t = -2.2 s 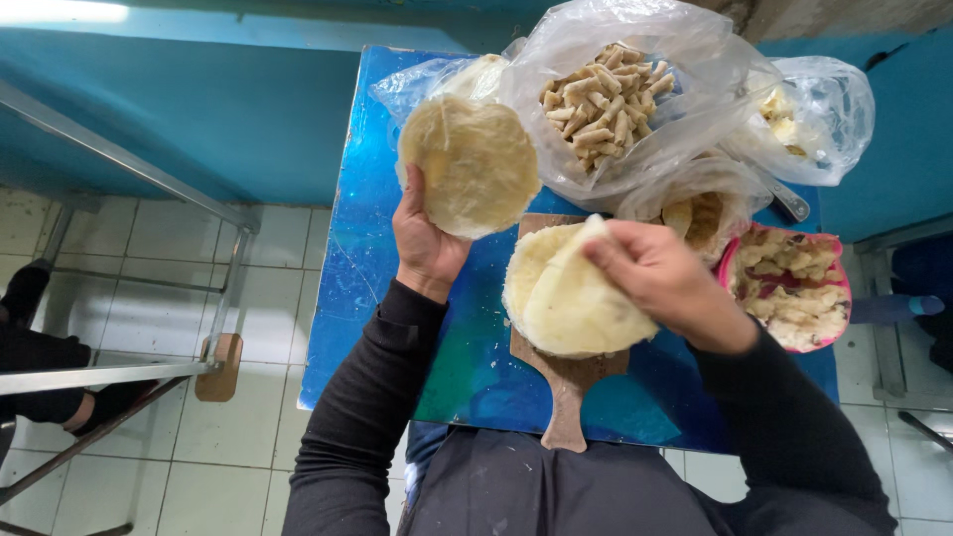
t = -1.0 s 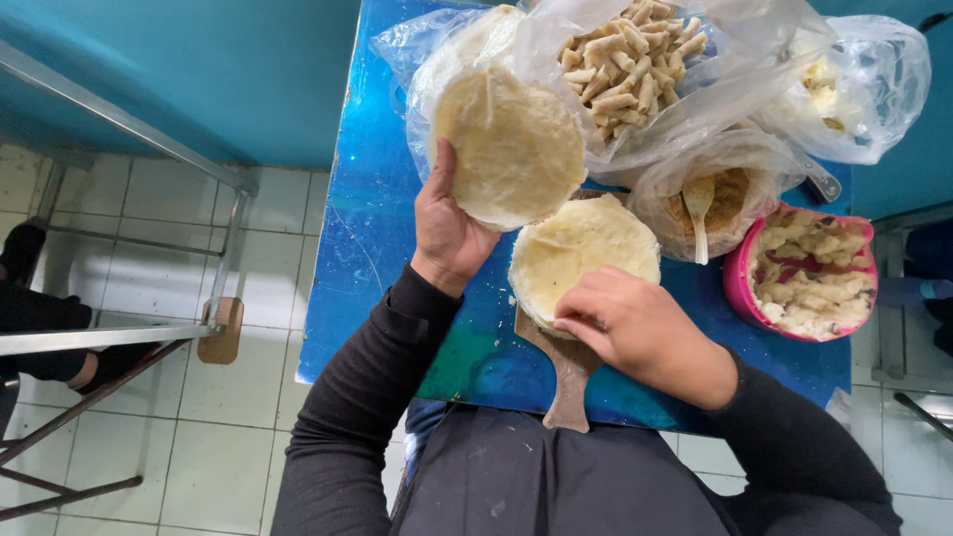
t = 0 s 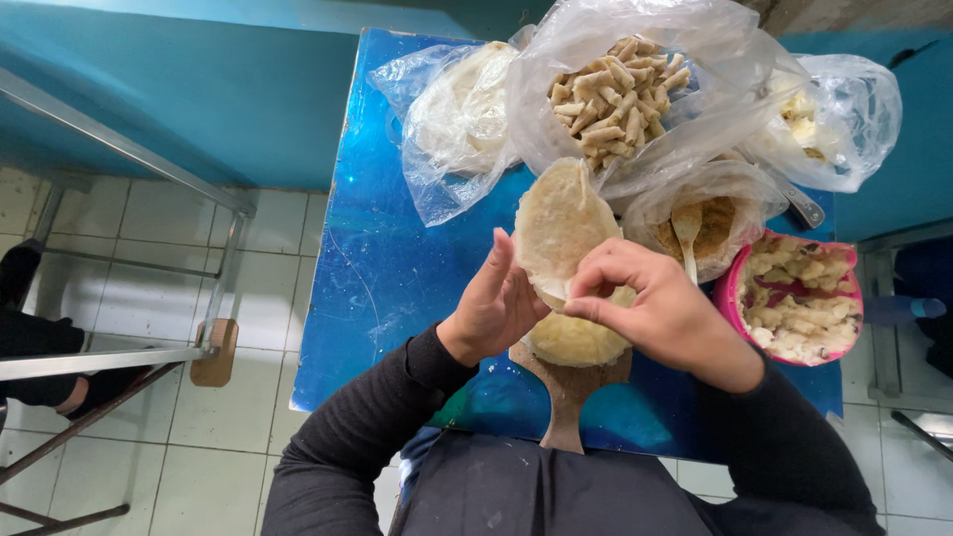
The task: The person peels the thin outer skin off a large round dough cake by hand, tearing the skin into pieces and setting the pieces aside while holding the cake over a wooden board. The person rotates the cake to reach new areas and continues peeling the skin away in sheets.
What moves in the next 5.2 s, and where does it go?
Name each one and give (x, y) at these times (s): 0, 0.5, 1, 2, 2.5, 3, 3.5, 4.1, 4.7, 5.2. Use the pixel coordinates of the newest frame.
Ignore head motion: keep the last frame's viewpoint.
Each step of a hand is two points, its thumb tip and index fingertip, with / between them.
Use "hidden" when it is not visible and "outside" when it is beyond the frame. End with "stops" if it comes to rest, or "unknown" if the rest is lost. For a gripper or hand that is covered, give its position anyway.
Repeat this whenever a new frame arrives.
bunch of thin round dough sheets: (566, 231) (573, 262) (576, 278) (462, 194) (471, 195) (513, 203) (575, 209) (574, 210) (563, 215) (558, 231)
thin round dough sheet: hidden (600, 231) (655, 246) (572, 304) (581, 307) (584, 328) stops
left hand: (500, 227)/(579, 219) (557, 278)/(570, 217) (534, 275)/(567, 223) (437, 193)/(441, 140) (445, 203)/(452, 146) (486, 222)/(492, 171) (550, 253)/(554, 213) (565, 272)/(569, 261) (561, 273)/(564, 266) (574, 284)/(568, 281)
right hand: (573, 309)/(578, 302) (617, 227)/(611, 212) (662, 222)/(689, 218) (583, 268)/(575, 234) (599, 271)/(573, 213) (599, 258)/(612, 236) (584, 264)/(592, 248) (587, 279)/(587, 258) (583, 298)/(592, 273) (590, 287)/(596, 268)

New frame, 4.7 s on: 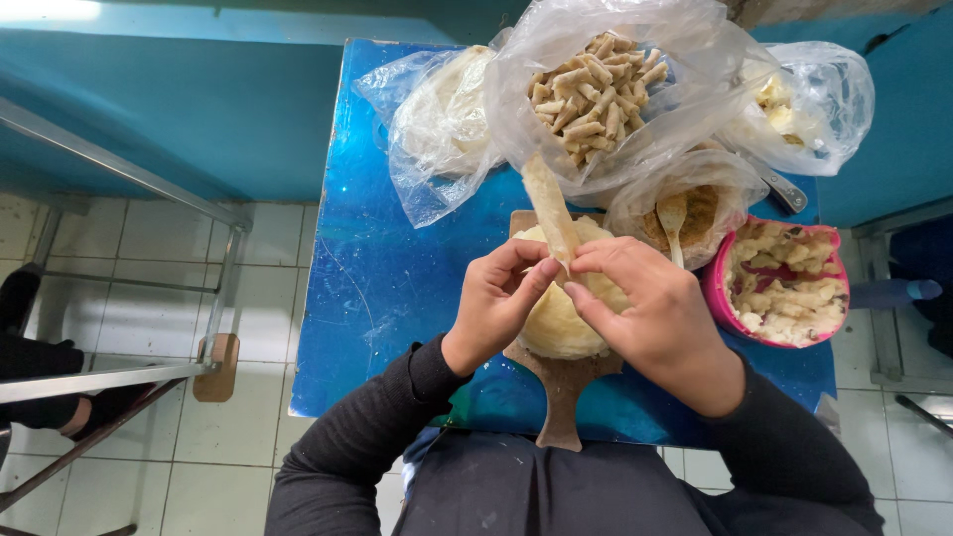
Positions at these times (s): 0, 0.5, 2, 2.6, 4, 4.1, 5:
bunch of thin round dough sheets: (549, 211) (545, 227) (537, 245) (566, 277) (496, 225) (483, 216) (418, 183)
thin round dough sheet: hidden hidden (589, 227) (605, 229) (611, 211) (616, 206) (563, 291)
left hand: (551, 268)/(554, 262) (564, 279)/(558, 276) (481, 249)/(508, 215) (482, 217)/(550, 228) (449, 204)/(492, 179) (422, 201)/(469, 170) (369, 196)/(393, 156)
right hand: (572, 291)/(579, 266) (578, 280)/(583, 261) (628, 194)/(611, 206) (645, 230)/(619, 237) (675, 189)/(651, 198) (697, 182)/(672, 192) (569, 250)/(561, 234)

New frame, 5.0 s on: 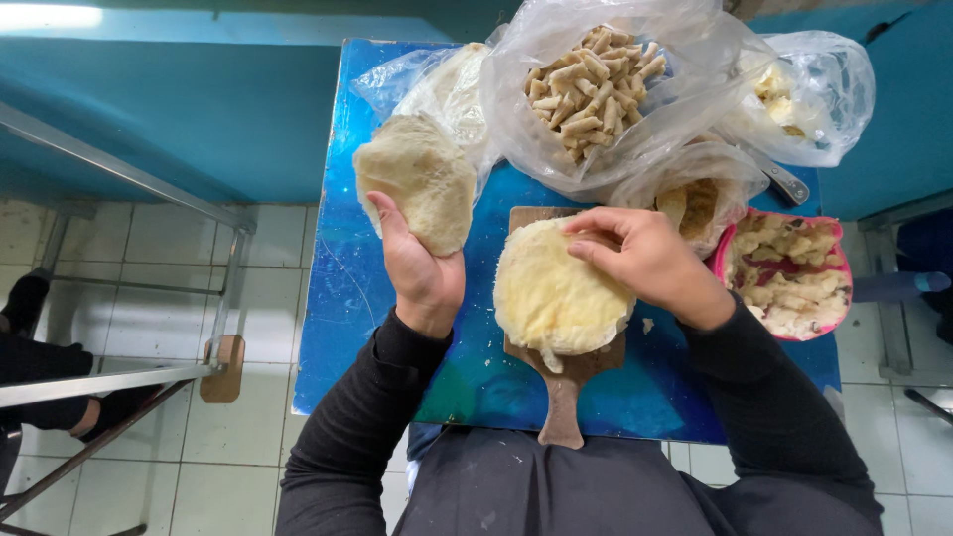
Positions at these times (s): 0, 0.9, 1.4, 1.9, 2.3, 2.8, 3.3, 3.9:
bunch of thin round dough sheets: (417, 182) (528, 216) (546, 234) (541, 237) (549, 219) (550, 232) (574, 297) (583, 325)
thin round dough sheet: (563, 287) (561, 322) stops
left hand: (369, 195)/(392, 155) (430, 221)/(541, 199) (467, 203)/(548, 198) (454, 208)/(559, 210) (554, 276)/(566, 241) (552, 267)/(558, 238) (542, 305)/(557, 279) (529, 303)/(539, 298)
right hand: (569, 246)/(561, 230) (549, 290)/(546, 272) (582, 302)/(570, 280) (579, 285)/(577, 273) (558, 269)/(554, 260) (539, 291)/(565, 239) (616, 292)/(616, 285) (620, 282)/(622, 287)

